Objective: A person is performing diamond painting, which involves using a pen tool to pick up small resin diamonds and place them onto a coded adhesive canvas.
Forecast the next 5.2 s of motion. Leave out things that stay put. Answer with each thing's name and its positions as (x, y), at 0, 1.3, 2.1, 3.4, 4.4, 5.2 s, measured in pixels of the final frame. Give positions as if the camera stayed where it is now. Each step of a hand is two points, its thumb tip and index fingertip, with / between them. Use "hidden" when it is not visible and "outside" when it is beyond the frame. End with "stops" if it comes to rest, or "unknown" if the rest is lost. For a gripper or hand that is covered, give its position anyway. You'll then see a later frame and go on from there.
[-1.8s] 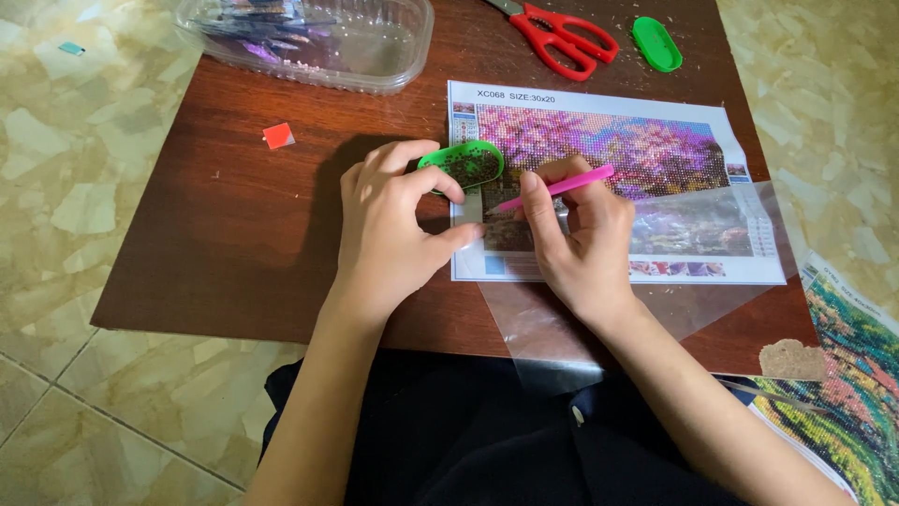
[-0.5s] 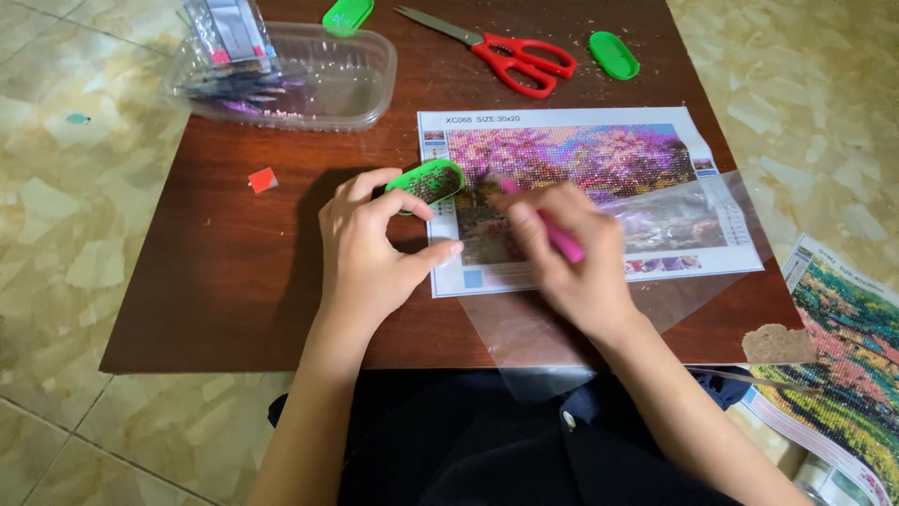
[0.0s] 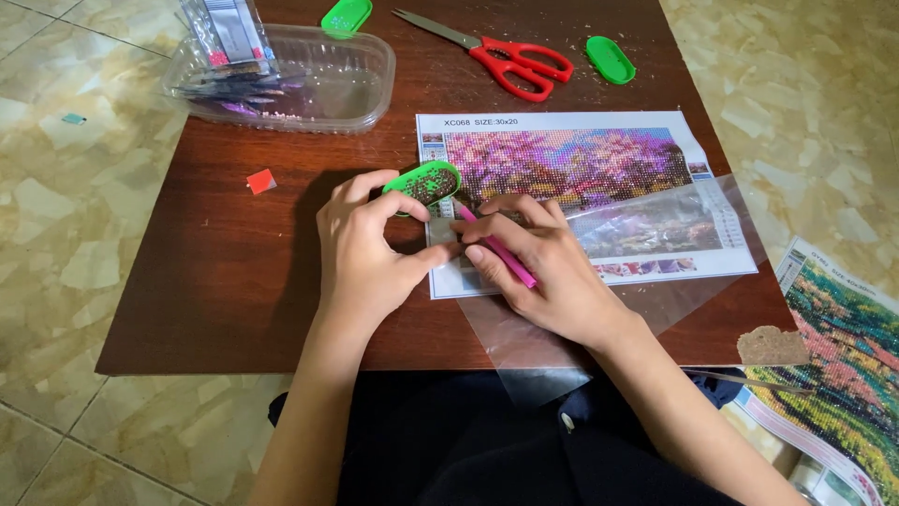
pink diamond painting pen: (494, 246) (508, 214) (508, 219) (541, 136) (620, 139) (640, 131)
right hand: (470, 259)/(460, 235) (475, 236)/(485, 210) (480, 232)/(481, 213) (518, 156)/(518, 141) (590, 131)/(599, 135) (600, 131)/(627, 122)

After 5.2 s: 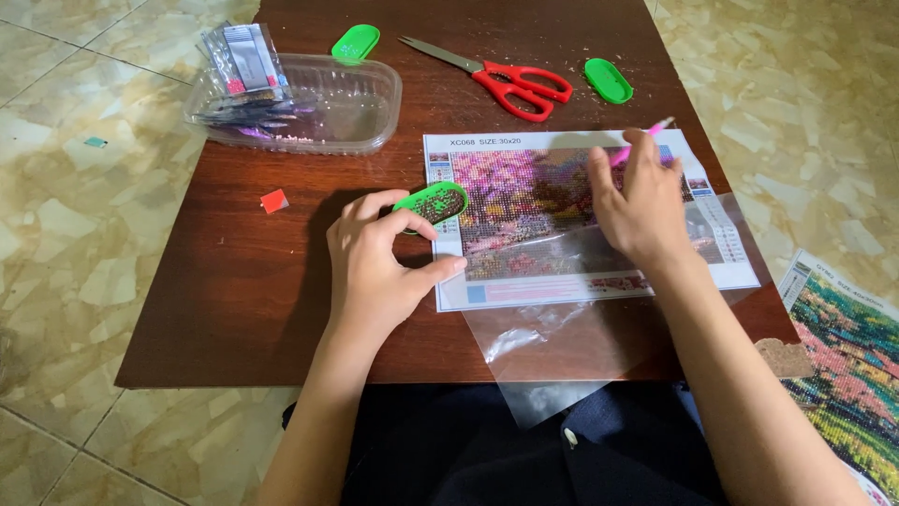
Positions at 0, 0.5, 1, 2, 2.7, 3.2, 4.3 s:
pink diamond painting pen: (636, 145) (551, 177) (489, 199) (529, 204) (512, 213) (512, 214) (472, 203)
right hand: (597, 147)/(624, 136) (530, 164)/(510, 144) (469, 184)/(466, 191) (513, 190)/(511, 198) (494, 202)/(497, 213) (493, 202)/(496, 214) (452, 189)/(454, 198)

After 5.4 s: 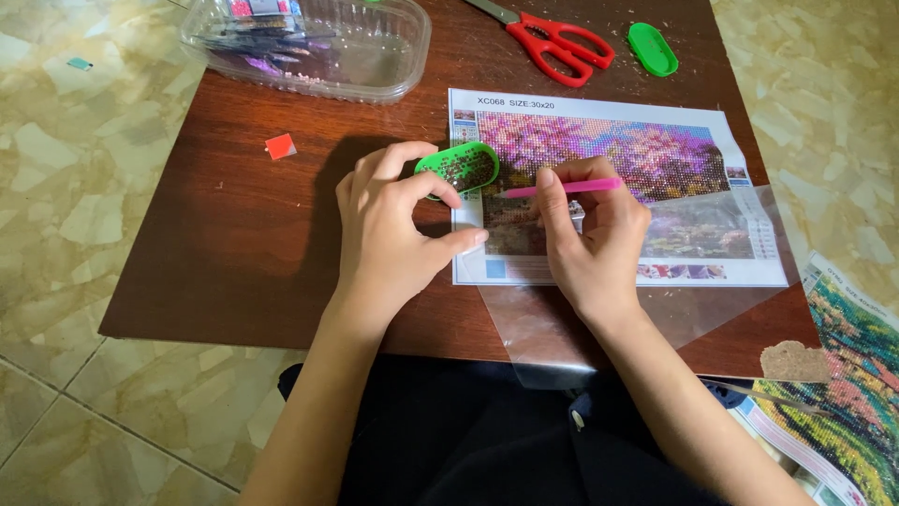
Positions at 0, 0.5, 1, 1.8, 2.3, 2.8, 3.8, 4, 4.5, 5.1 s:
pink diamond painting pen: (560, 188) (557, 188) (557, 187) (542, 196) (510, 177) (508, 176) (554, 189) (544, 186) (531, 169) (511, 176)
right hand: (545, 170)/(541, 184) (543, 172)/(540, 186) (542, 170)/(538, 185) (527, 178)/(526, 191) (491, 161)/(491, 170) (488, 161)/(489, 170) (540, 171)/(537, 188) (526, 166)/(524, 179) (514, 146)/(509, 157) (493, 157)/(491, 173)

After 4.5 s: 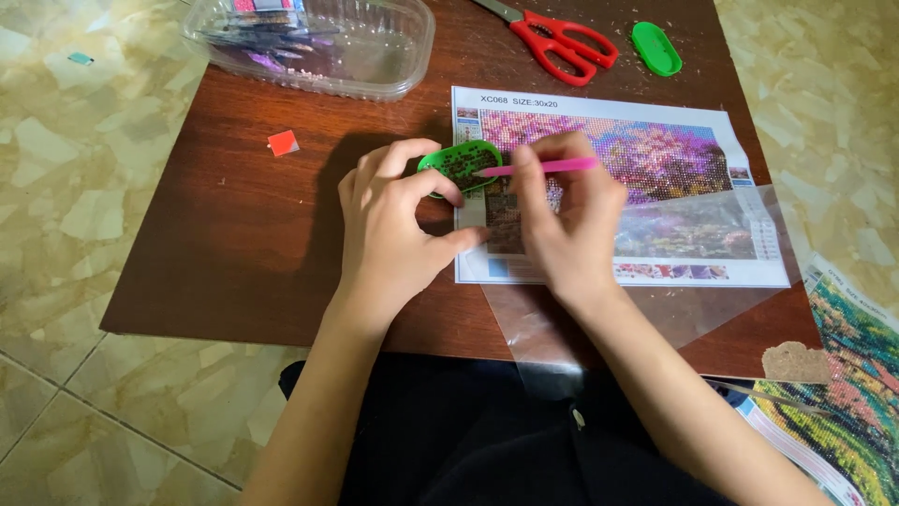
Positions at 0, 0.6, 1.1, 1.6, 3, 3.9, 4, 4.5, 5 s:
pink diamond painting pen: (537, 167) (516, 174) (564, 170) (573, 183) (527, 167) (546, 161) (567, 157) (567, 166) (566, 166)
right hand: (519, 144)/(514, 156) (498, 156)/(496, 171) (555, 147)/(547, 159) (558, 158)/(551, 177) (514, 147)/(510, 164) (533, 138)/(527, 152) (556, 131)/(545, 147) (560, 137)/(546, 160) (556, 141)/(545, 166)

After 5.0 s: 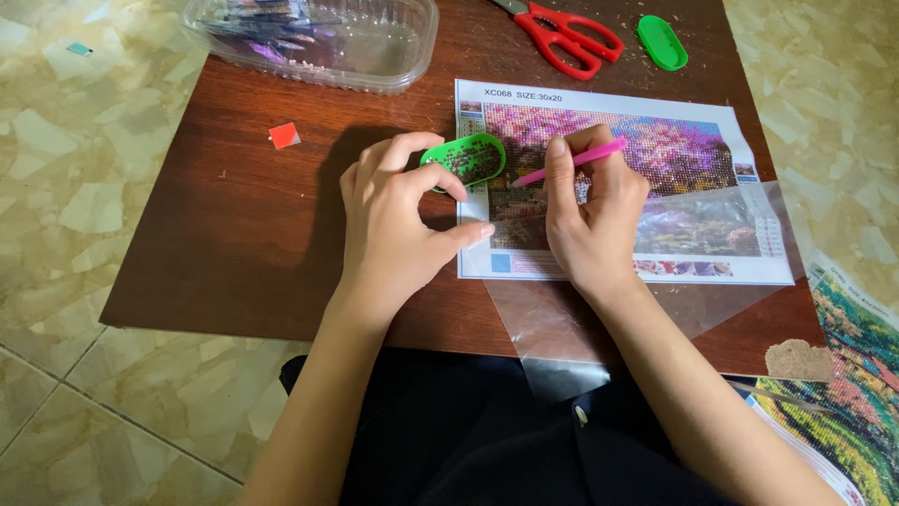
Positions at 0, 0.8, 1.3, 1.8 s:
pink diamond painting pen: (570, 162) (569, 161) (565, 162) (629, 144)
right hand: (561, 136)/(549, 162) (557, 139)/(548, 162) (555, 139)/(545, 162) (611, 124)/(595, 121)

